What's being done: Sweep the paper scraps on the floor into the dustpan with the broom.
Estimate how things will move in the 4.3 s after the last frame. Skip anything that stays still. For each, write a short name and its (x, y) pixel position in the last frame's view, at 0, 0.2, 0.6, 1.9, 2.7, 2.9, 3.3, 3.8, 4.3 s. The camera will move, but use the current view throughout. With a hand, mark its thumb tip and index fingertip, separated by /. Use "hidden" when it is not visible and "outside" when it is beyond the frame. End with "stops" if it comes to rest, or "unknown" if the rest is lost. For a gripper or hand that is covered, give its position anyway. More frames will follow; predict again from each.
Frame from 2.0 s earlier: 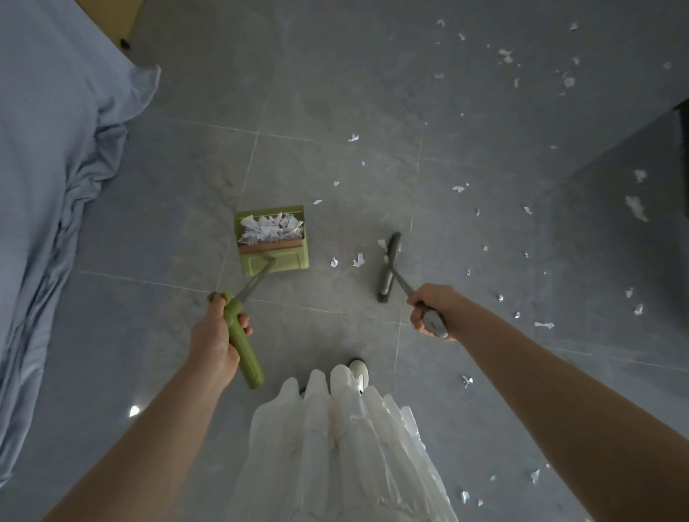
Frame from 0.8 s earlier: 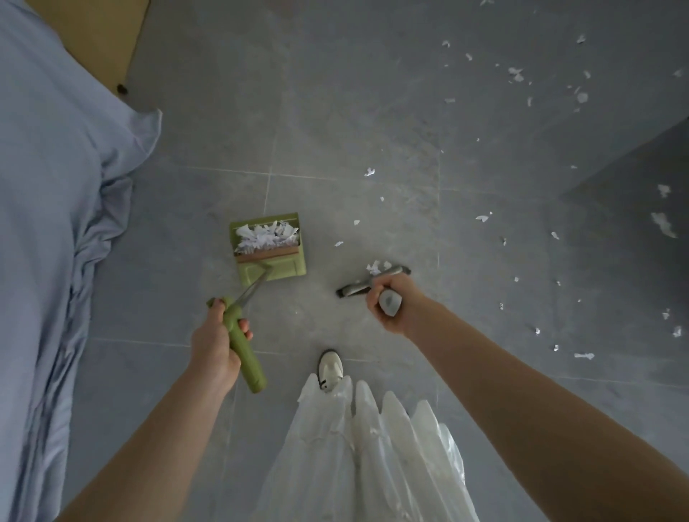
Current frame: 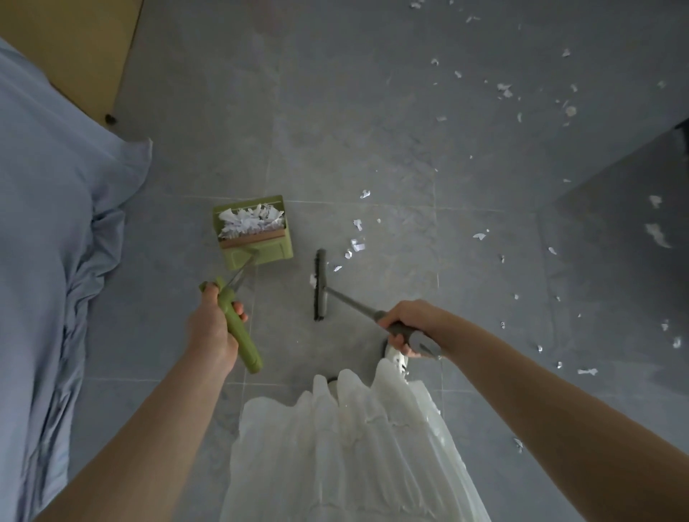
green long-handled dustpan: (255, 246) (268, 230) (310, 198) (363, 148) (402, 104) (407, 81) (417, 44) (409, 30) (406, 29)
grey broom: (324, 287) (333, 276) (402, 211) (470, 147) (503, 133) (527, 125) (555, 140) (497, 90) (469, 99)
heap of white paper scraps: (251, 221) (262, 205) (302, 178) (358, 127) (402, 83) (408, 62) (421, 23) (414, 10) (409, 10)
small pile of white paper scraps: (354, 246) (354, 246) (391, 214) (448, 182) (464, 167) (461, 156) (461, 156) (462, 140) (453, 117)
left hand: (215, 283)/(225, 288) (228, 266)/(239, 271) (274, 232)/(288, 234) (327, 175)/(340, 175) (367, 116)/(375, 118) (373, 88)/(379, 91) (374, 49)/(380, 51) (370, 33)/(374, 37) (381, 43)/(389, 47)
right hand: (385, 328)/(391, 324) (397, 313)/(401, 311) (462, 235)/(467, 230) (519, 178)/(525, 172) (556, 179)/(564, 172) (584, 167)/(593, 159) (583, 165)/(588, 155) (520, 126)/(526, 119) (538, 129)/(523, 140)

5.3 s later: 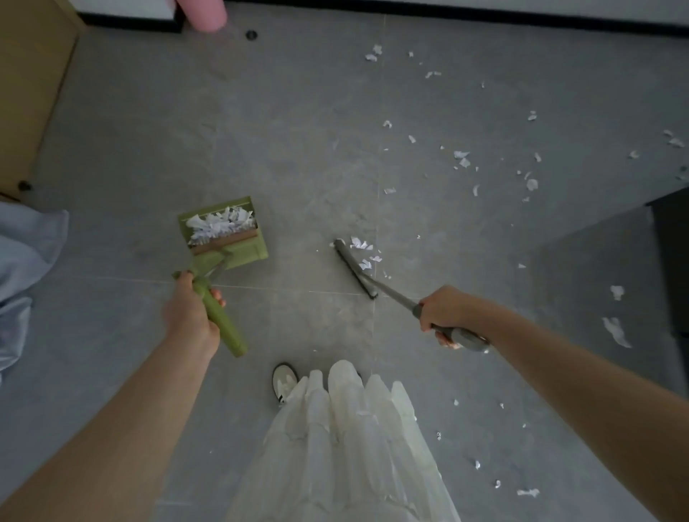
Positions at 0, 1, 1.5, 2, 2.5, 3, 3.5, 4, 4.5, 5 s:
green long-handled dustpan: (226, 246) (243, 226) (269, 195) (294, 139) (309, 119) (325, 94) (307, 47) (291, 16) (292, 36) (289, 51)
grey broom: (358, 271) (341, 277) (374, 234) (385, 182) (417, 138) (429, 134) (370, 51) (386, 10) (374, 6) (369, 6)
heap of white paper scraps: (221, 225) (239, 202) (268, 173) (297, 116) (316, 98) (329, 73) (313, 27) outside (301, 22) (299, 40)
small pile of white paper scraps: (364, 253) (370, 242) (399, 213) (388, 170) (401, 116) (413, 86) (382, 30) outside (354, 2) (340, 28)
left hand: (192, 273)/(199, 277) (199, 251)/(207, 257) (227, 214)/(233, 219) (249, 151)/(253, 153) (259, 118)/(263, 124) (273, 97)/(278, 101) (263, 50)/(266, 55) (241, 18)/(245, 26) (232, 33)/(236, 42) (228, 46)/(229, 58)
right hand: (429, 329)/(427, 327) (424, 324)/(422, 323) (465, 286)/(459, 286) (459, 235)/(455, 238) (453, 200)/(455, 204) (437, 163)/(439, 150) (388, 81)/(395, 74) (392, 48)/(395, 34) (393, 47)/(395, 44) (410, 36)/(411, 44)

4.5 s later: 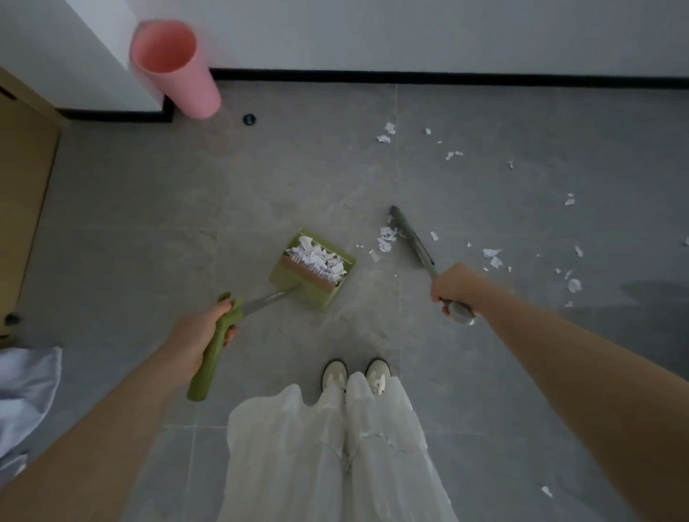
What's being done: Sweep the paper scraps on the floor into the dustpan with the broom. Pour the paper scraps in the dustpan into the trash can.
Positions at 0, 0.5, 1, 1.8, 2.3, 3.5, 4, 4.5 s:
green long-handled dustpan: (307, 280) (303, 293) (310, 293) (314, 290) (316, 295) (355, 231) (331, 135) outside
grey broom: (412, 238) (406, 241) (434, 240) (350, 268) (341, 275) (378, 200) (349, 109) outside
heap of white paper scraps: (318, 259) (315, 275) (322, 277) (330, 275) (325, 282) (360, 208) (332, 115) outside
small pile of white paper scraps: (386, 238) (366, 251) (366, 251) hidden hidden hidden hidden hidden
left hand: (230, 299)/(235, 312) (225, 309)/(228, 325) (239, 305)/(238, 330) (271, 270)/(268, 308) (276, 283)/(276, 307) (286, 214)/(302, 254) (253, 116)/(275, 153) outside
right hand: (440, 296)/(443, 298) (466, 299)/(467, 305) (470, 296)/(473, 297) (404, 348)/(403, 344) (395, 367)/(397, 356) (485, 278)/(478, 270) (448, 172)/(443, 177) (356, 5)/(359, 17)

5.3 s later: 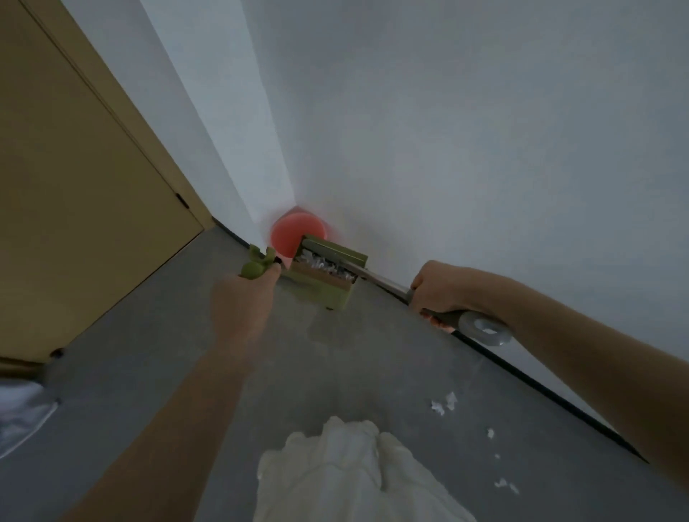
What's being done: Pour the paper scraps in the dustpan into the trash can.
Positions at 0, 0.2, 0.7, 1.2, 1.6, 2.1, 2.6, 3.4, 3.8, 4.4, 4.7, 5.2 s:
green long-handled dustpan: (321, 279) (313, 245) (313, 181) (350, 154) (353, 151) (355, 149) (338, 173) stops
grey broom: (338, 259) (330, 226) (329, 168) (365, 152) (374, 149) (383, 156) (383, 175) (372, 181) (378, 173) stops
heap of white paper scraps: (325, 265) (316, 232) (318, 169) (361, 158) (368, 153) (365, 143) (351, 168) (345, 174) (352, 169) (352, 171) (348, 175) (349, 176)
left hand: (275, 260)/(268, 289) (266, 228)/(258, 253) (280, 169)/(277, 191) (342, 143)/(332, 166) (353, 142)/(340, 164) (373, 162)/(372, 177) (395, 240)/(399, 224) (392, 219)/(387, 202) (383, 208)/(381, 202) (398, 218)/(395, 213) (400, 233)/(394, 224) (397, 239)/(391, 231)
right hand: (419, 304)/(425, 312) (412, 262)/(414, 274) (403, 203)/(402, 214) (428, 184)/(430, 189) (427, 181)/(430, 185) (437, 192)/(439, 198) (425, 204)/(431, 208) (423, 205)/(425, 210) (433, 197)/(434, 200) (434, 198)/(434, 203) (437, 200)/(437, 206) (439, 203)/(439, 206)

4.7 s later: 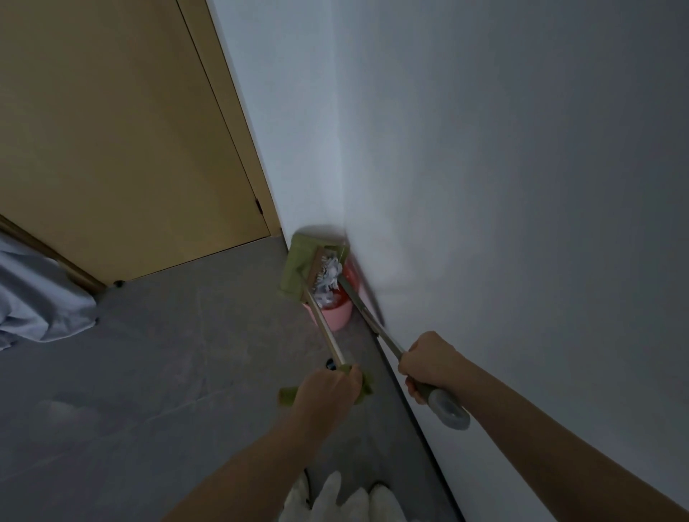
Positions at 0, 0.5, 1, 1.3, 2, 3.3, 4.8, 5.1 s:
green long-handled dustpan: (311, 270) (308, 275) (307, 278) (305, 276) (305, 280) (308, 283) (194, 344) (136, 385)
grey broom: (356, 301) (354, 302) (351, 309) (351, 313) (355, 321) (354, 321) (267, 349) (208, 358)
heap of white paper scraps: (327, 280) (325, 282) (324, 286) (323, 287) (322, 291) hidden (327, 303) (327, 303)
left hand: (346, 377)/(354, 358) (336, 383)/(343, 365) (333, 386)/(340, 368) (330, 390)/(335, 374) (327, 395)/(331, 384) (333, 382)/(334, 375) (169, 328)/(175, 324) (127, 347)/(124, 351)
right hand: (404, 365)/(406, 370) (402, 373)/(405, 374) (403, 372)/(406, 376) (408, 376)/(411, 381) (410, 377)/(414, 383) (407, 378)/(408, 382) (300, 388)/(296, 397) (246, 404)/(234, 415)

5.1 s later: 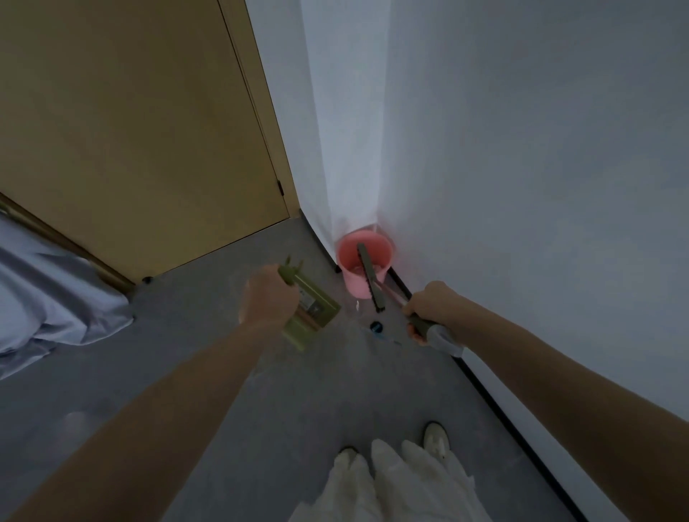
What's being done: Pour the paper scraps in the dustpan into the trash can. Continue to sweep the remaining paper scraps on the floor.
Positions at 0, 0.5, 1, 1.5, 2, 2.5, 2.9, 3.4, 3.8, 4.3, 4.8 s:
green long-handled dustpan: (305, 312) (306, 330) (327, 313) (340, 301) (362, 314) (383, 343) (414, 392) (460, 489) outside outside outside
grey broom: (371, 278) (346, 291) (352, 287) (369, 280) (406, 301) (435, 366) (486, 495) outside outside outside outside
few loose white paper scraps: hidden (462, 472) (462, 472) (462, 472) (462, 472) (462, 472) (462, 472) outside outside outside outside
left hand: (290, 281)/(289, 285) (288, 308)/(287, 310) (303, 301)/(298, 298) (315, 295)/(312, 293) (336, 306)/(335, 302) (374, 328)/(369, 326) (408, 374)/(407, 372) (449, 457)/(451, 443) (472, 508)/(470, 497) outside outside
right hand: (413, 310)/(410, 316) (389, 321)/(389, 325) (385, 313)/(386, 308) (398, 303)/(399, 301) (435, 345)/(434, 345) (453, 435)/(450, 437) outside outside outside outside outside

